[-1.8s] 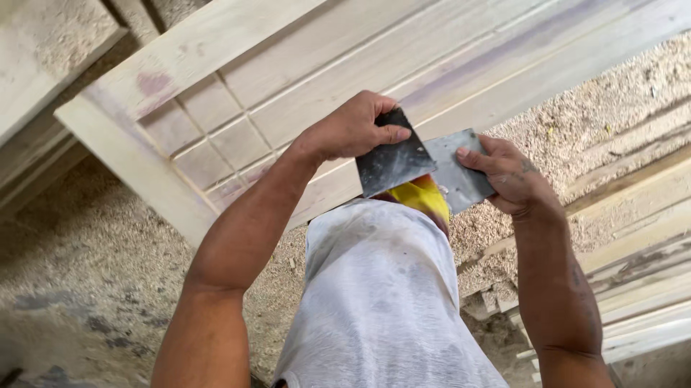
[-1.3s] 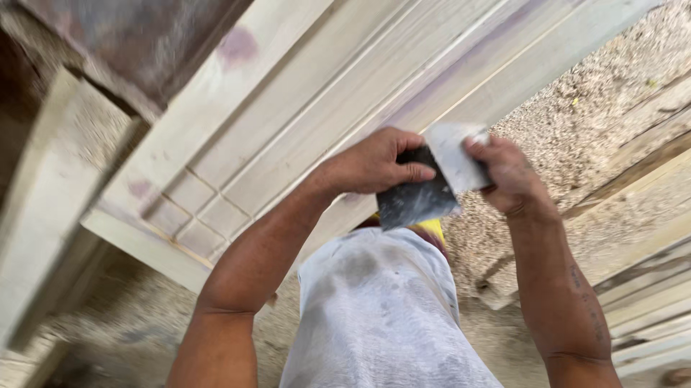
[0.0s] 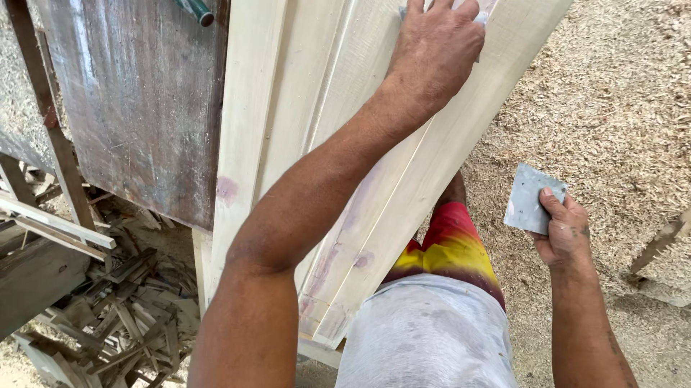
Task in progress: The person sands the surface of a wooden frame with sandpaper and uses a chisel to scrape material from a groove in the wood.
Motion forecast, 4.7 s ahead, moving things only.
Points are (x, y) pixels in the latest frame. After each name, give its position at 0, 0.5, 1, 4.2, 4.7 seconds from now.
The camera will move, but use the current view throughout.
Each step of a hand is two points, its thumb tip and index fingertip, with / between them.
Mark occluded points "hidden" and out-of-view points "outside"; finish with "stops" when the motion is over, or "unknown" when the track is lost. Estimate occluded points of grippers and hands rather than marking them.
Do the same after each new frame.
dark metal scraper blade: (443, 13) (379, 95) hidden hidden hidden
light gray metal scraper blade: (536, 199) (532, 207) (539, 203) (588, 144) (559, 164)
left hand: (462, 50)/(466, 49) (413, 134)/(406, 133) outside unknown
right hand: (546, 190)/(538, 185) (542, 199)/(536, 193) (552, 196)/(547, 190) (604, 134)/(600, 121) (573, 154)/(567, 138)

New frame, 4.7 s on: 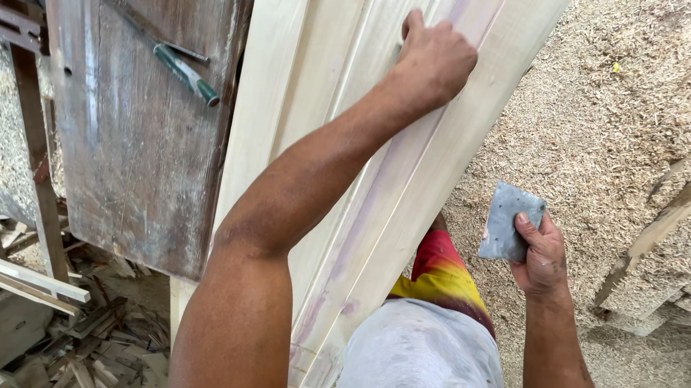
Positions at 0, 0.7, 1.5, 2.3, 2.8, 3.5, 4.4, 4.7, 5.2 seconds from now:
dark metal scraper blade: hidden (406, 274) hidden (367, 137) (341, 325) (346, 293) (374, 160) (360, 163) (334, 237)
light gray metal scraper blade: (512, 222) (445, 219) (577, 142) (507, 192) (412, 303) (460, 252) (513, 285) (506, 282) (495, 285)
left hand: (448, 65)/(447, 75) (394, 268)/(430, 256) unknown
right hand: (522, 215)/(516, 201) (452, 219)/(443, 210) (594, 129)/(586, 115) (515, 186)/(512, 168) (405, 294)/(402, 283) (460, 252)/(458, 237) (517, 283)/(524, 280) (510, 281)/(516, 277) (500, 280)/(505, 272)

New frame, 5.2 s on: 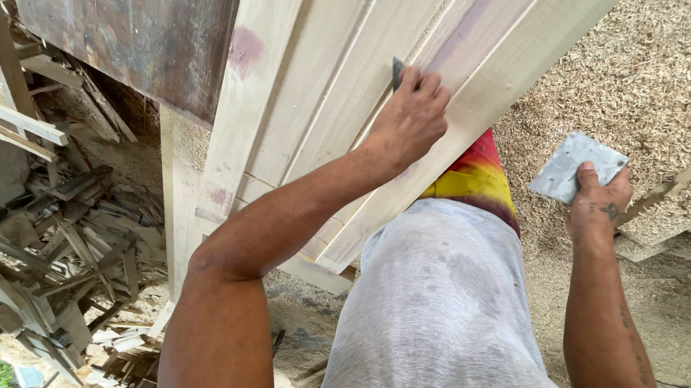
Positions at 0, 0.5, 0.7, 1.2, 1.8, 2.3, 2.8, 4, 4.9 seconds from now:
dark metal scraper blade: (399, 72) (442, 162) (422, 179) (381, 191) (401, 208) (447, 95) (451, 41) hidden (421, 228)
light gray metal scraper blade: (577, 168) (496, 138) (514, 150) (485, 190) (486, 186) (583, 146) (572, 207) (588, 189) (487, 165)
left hand: (422, 124)/(417, 115) (443, 193)/(475, 171) (403, 193)/(421, 170) (379, 192)/(380, 171) (408, 211)/(412, 184) (433, 104)/(451, 93) (461, 82)/(468, 59) (489, 46)/(488, 40) (441, 249)/(451, 245)
right hand: (588, 162)/(596, 153) (507, 134)/(497, 118) (516, 138)/(500, 119) (479, 175)/(472, 166) (477, 171)/(467, 162) (594, 142)/(596, 131) (582, 204)/(590, 203) (602, 182)/(612, 175) (504, 167)/(488, 166)

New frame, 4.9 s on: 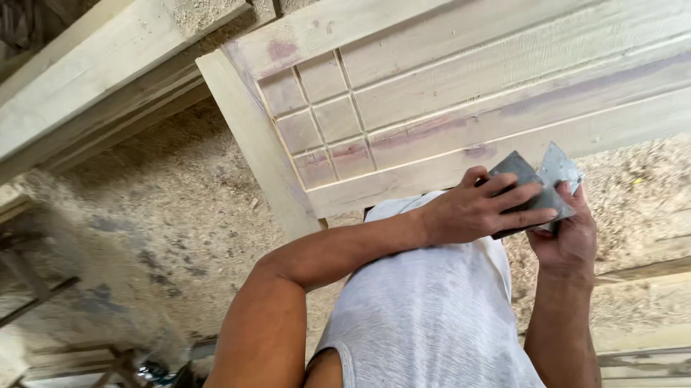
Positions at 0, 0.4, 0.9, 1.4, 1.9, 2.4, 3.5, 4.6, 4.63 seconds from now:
dark metal scraper blade: (518, 190) (521, 160) (470, 158) (686, 187) outside outside outside outside outside
light gray metal scraper blade: (559, 181) (526, 213) (585, 189) outside outside outside outside outside outside
left hand: (515, 217)/(553, 211) (504, 161)/(515, 149) (468, 139)/(474, 143) outside/(675, 177) outside outside outside outside outside
right hand: (574, 188)/(561, 182) (555, 176)/(541, 177) (604, 180)/(594, 164) (678, 195)/(641, 199) outside outside outside outside outside

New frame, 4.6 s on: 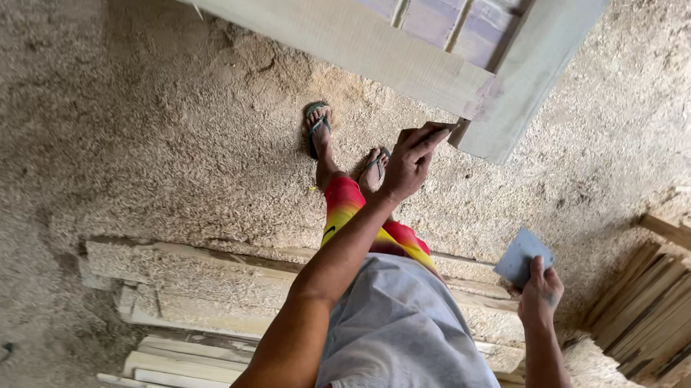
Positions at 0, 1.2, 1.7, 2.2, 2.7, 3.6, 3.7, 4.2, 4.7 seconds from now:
dark metal scraper blade: (437, 127) (444, 121) (376, 169) outside outside outside outside outside outside
light gray metal scraper blade: (524, 258) (526, 263) (533, 216) outside outside outside outside outside outside
pale wooden framed door panel: (432, 38) (432, 38) (432, 38) (432, 38) (432, 38) (432, 38) (432, 38) outside outside
left hand: (432, 146)/(447, 127) (442, 139)/(465, 121) (370, 164)/(384, 141) outside (534, 5)/outside outside outside (499, 99)/(491, 101) (449, 158)/(465, 148)
right hand: (542, 257)/(531, 256) (544, 263)/(534, 267) (545, 207)/(539, 197) (685, 57)/(669, 41) outside outside outside outside outside

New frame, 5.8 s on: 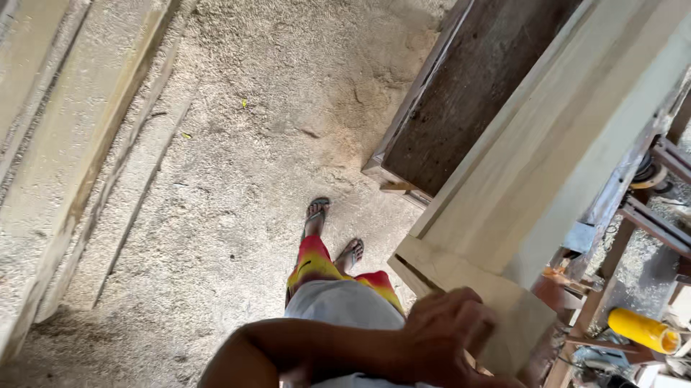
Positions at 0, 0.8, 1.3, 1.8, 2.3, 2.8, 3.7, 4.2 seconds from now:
pale wooden framed door panel: (561, 140) (566, 137) (587, 135) (577, 142) (490, 44) (413, 6) outside outside
left hand: (501, 384)/(481, 325) (402, 259)/(396, 250) (409, 266)/(401, 275) (357, 228)/(345, 232) (265, 123)/(268, 136) (217, 69)/(251, 97) outside outside
right hand: (516, 288)/(532, 266) (542, 356)/(625, 341) (561, 354)/(588, 356) (517, 340)/(505, 342) (369, 225)/(351, 213) (288, 118)/(275, 110) (414, 55)/(383, 63) (427, 39)/(399, 33)

